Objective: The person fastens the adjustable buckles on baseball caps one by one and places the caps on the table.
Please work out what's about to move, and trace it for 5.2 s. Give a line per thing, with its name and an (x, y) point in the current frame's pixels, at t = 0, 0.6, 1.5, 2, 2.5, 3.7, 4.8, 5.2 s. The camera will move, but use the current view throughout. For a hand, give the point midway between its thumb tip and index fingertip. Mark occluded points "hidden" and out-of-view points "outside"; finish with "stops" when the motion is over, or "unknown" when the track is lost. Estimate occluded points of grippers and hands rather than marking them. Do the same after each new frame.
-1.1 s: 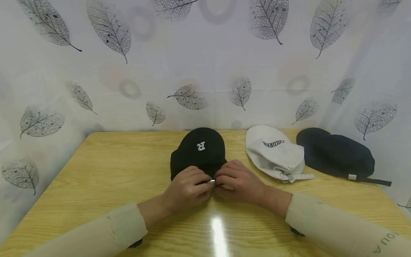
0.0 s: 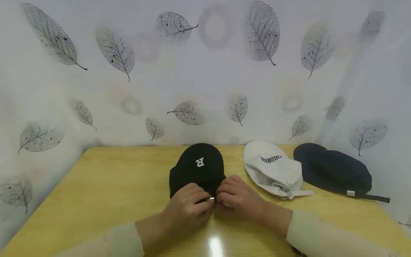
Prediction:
right hand: (217, 204) (215, 202) (217, 201) (217, 201) (218, 199) (216, 200) (219, 195) (222, 194)

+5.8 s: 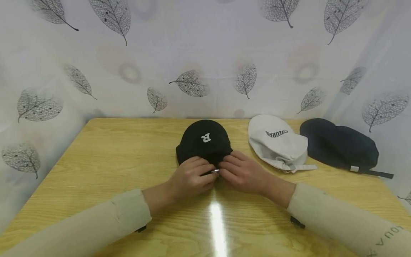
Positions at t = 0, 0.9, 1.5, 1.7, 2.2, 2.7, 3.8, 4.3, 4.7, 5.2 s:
black baseball cap with white R: (204, 143) (205, 143) (205, 143) (205, 144) (205, 143) (206, 144) (210, 145) stops
left hand: (216, 176) (215, 173) (214, 171) (214, 171) (214, 171) (216, 174) (218, 176) (217, 174) (218, 172) (210, 164)
right hand: (220, 172) (222, 172) (226, 167) (227, 165) (225, 165) (217, 171) (221, 169) (220, 168) (219, 167) (222, 164)

